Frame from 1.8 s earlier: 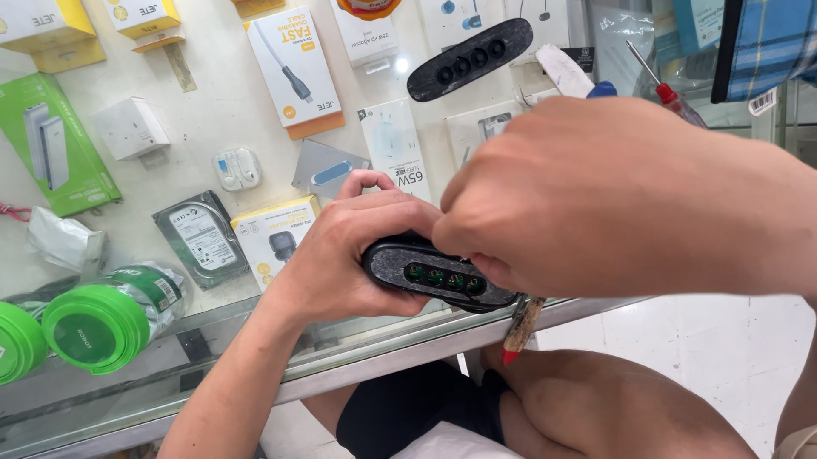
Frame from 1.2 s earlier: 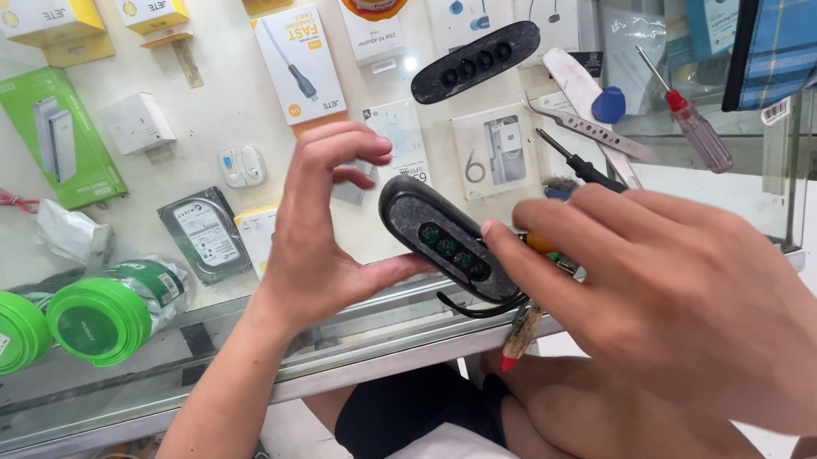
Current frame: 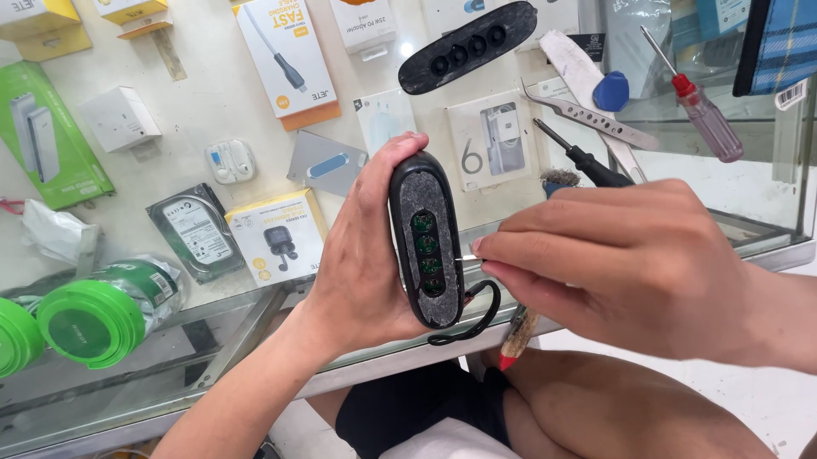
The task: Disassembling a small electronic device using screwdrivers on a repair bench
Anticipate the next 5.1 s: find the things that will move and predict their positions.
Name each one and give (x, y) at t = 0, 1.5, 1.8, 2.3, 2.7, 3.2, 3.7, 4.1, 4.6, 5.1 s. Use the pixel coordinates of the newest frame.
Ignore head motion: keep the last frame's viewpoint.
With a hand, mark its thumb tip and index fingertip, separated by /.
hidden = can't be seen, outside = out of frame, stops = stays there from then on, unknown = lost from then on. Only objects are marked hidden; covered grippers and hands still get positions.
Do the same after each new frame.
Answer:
black oval speaker with wrist strap: (425, 241) (433, 243) (429, 245) (426, 213) (420, 192) (406, 173) (407, 171) (406, 174) (404, 171) (399, 181)
red and yellow screwdriver: (475, 258) (476, 265) (470, 263) (535, 331) (523, 346) (457, 320) (453, 325) stops
left hand: (477, 282)/(405, 152) (472, 260)/(399, 157) (470, 266)/(396, 158) (448, 259)/(417, 163) (448, 264)/(455, 255) (419, 238)/(432, 236) (422, 237)/(430, 236) (455, 267)/(422, 232) (465, 295)/(428, 237) (398, 297)/(427, 243)
right hand: (491, 264)/(489, 253) (512, 375)/(489, 263) (483, 264)/(493, 270) (508, 335)/(484, 279) outside/(480, 299) (698, 160)/(683, 159) (670, 175)/(675, 167) (633, 202)/(662, 169) (720, 114)/(751, 95) (657, 102)/(649, 98)

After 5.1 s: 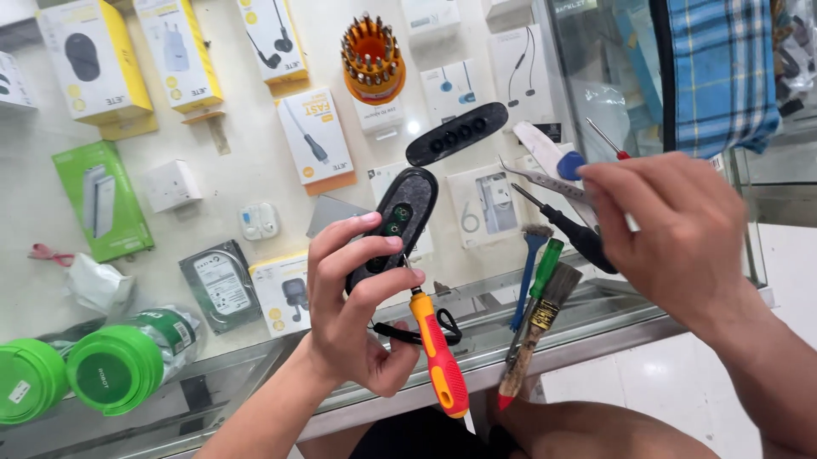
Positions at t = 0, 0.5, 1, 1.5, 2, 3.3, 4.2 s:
black oval speaker with wrist strap: (394, 232) (391, 231) (394, 230) (393, 233) (394, 231) (382, 225) (374, 225)
red and yellow screwdriver: (435, 347) (437, 348) (439, 346) (435, 347) (436, 347) (409, 346) (405, 345)
curved metal tweezers: (551, 184) (551, 184) (548, 181) (618, 151) hidden (490, 253) (457, 221)
left hand: (393, 325)/(414, 278) (392, 338)/(417, 286) (383, 340)/(422, 287) (409, 293)/(415, 281) (410, 275)/(415, 280) (394, 259)/(403, 276) (388, 262)/(395, 276)
right hand: (589, 176)/(583, 174) (501, 130)/(491, 128) (550, 189)/(564, 165) (587, 158)/(597, 149) (573, 172)/(577, 143) (494, 238)/(484, 240) (444, 195)/(440, 232)

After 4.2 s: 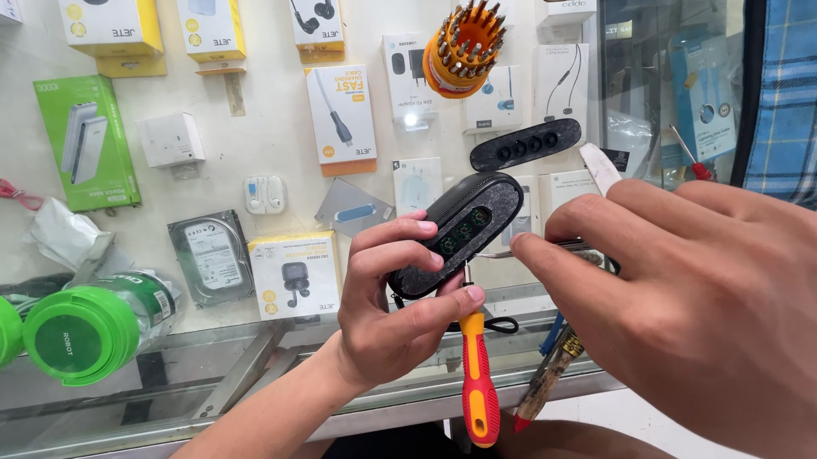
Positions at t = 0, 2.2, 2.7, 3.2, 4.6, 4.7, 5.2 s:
red and yellow screwdriver: (477, 370) (480, 357) (487, 349) (464, 339) stops
curved metal tweezers: (549, 245) (529, 268) (507, 257) stops
left hand: (463, 276)/(477, 294) (450, 256)/(430, 210) (446, 254)/(419, 206) (443, 255)/(420, 212) (443, 255)/(416, 213) (441, 254)/(416, 213) (471, 271)/(420, 213)
right hand: (570, 221)/(550, 258) (541, 257)/(531, 276) (508, 256)/(512, 253) (497, 258)/(514, 249) (507, 252)/(516, 250) (504, 253)/(512, 248) (507, 255)/(517, 252)

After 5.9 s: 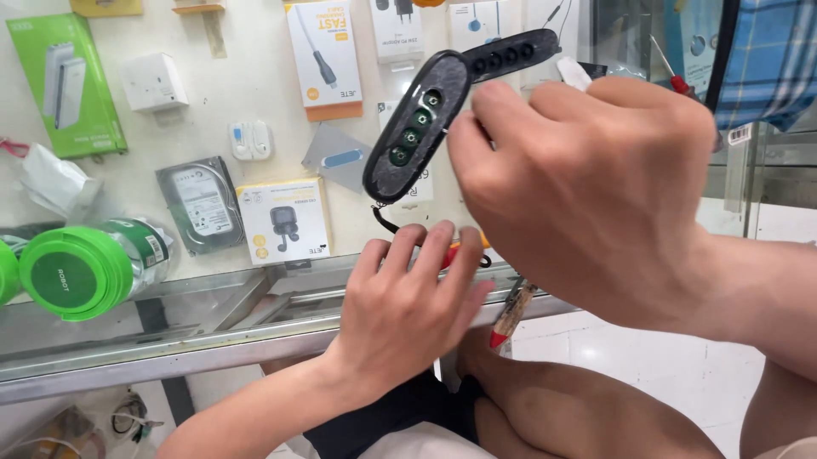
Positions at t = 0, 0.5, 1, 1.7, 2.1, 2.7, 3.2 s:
black oval speaker with wrist strap: (416, 128) (417, 127) (419, 126) (423, 130) (421, 126) (366, 53) (342, 6)
red and yellow screwdriver: (457, 251) (398, 233) (383, 208) (454, 209) (464, 233) (409, 191) (367, 114)
curved metal tweezers: (448, 131) (449, 131) (449, 132) (454, 134) (456, 135) (404, 94) hidden
left hand: (491, 269)/(467, 235) (392, 245)/(388, 214) (387, 219)/(373, 189) (451, 204)/(449, 195) (463, 188)/(454, 203) (395, 138)/(400, 144) (367, 53)/(353, 59)
right hand: (570, 153)/(538, 209) (582, 167)/(554, 199) (578, 156)/(549, 203) (556, 155)/(538, 216) (569, 164)/(545, 207) (482, 108)/(469, 147) (517, 13)/(469, 78)

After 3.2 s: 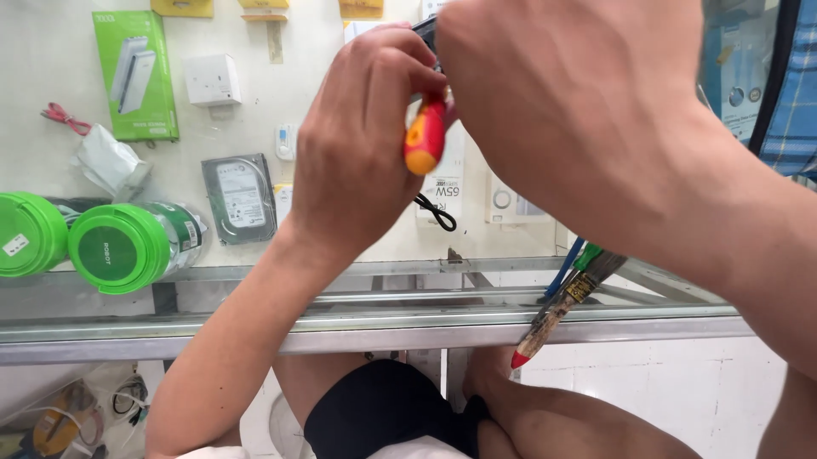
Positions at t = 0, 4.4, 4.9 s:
black oval speaker with wrist strap: (425, 34) (484, 155) (486, 155)
red and yellow screwdriver: (426, 130) (462, 272) (461, 275)
left hand: (440, 77)/(427, 82) (475, 168)/(473, 191) (476, 172)/(473, 194)

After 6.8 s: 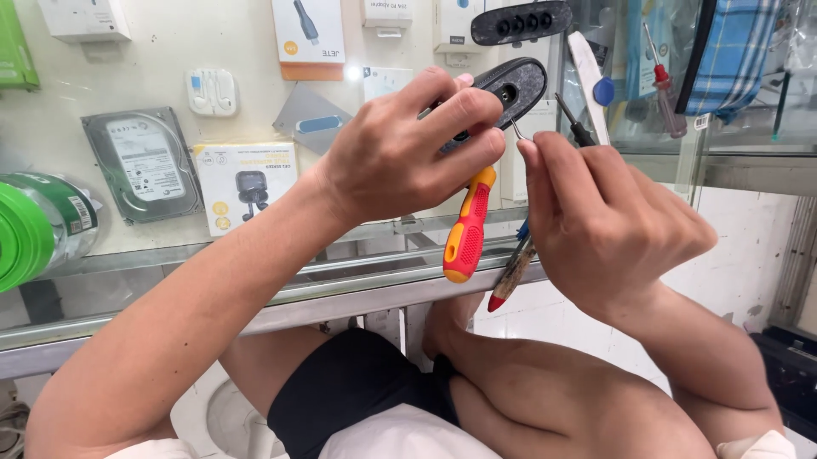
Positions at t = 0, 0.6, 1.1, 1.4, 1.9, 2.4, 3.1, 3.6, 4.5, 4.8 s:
red and yellow screwdriver: (471, 219) (473, 216) (473, 219) (464, 219) (462, 219) (456, 218) stops
left hand: (478, 104)/(473, 143) (482, 99)/(479, 135) (485, 102)/(479, 134) (484, 106)/(484, 135) (486, 107)/(483, 140) (493, 111)/(488, 142) (488, 108)/(478, 143) (493, 112)/(480, 144) (500, 117)/(479, 148) (503, 116)/(480, 147)
right hand: (538, 133)/(545, 146) (625, 117)/(605, 189) (534, 97)/(604, 175) (535, 124)/(554, 134) (535, 118)/(546, 134) (535, 111)/(560, 139) (534, 114)/(591, 146) (527, 115)/(566, 137) (534, 114)/(559, 141) (533, 114)/(555, 139)

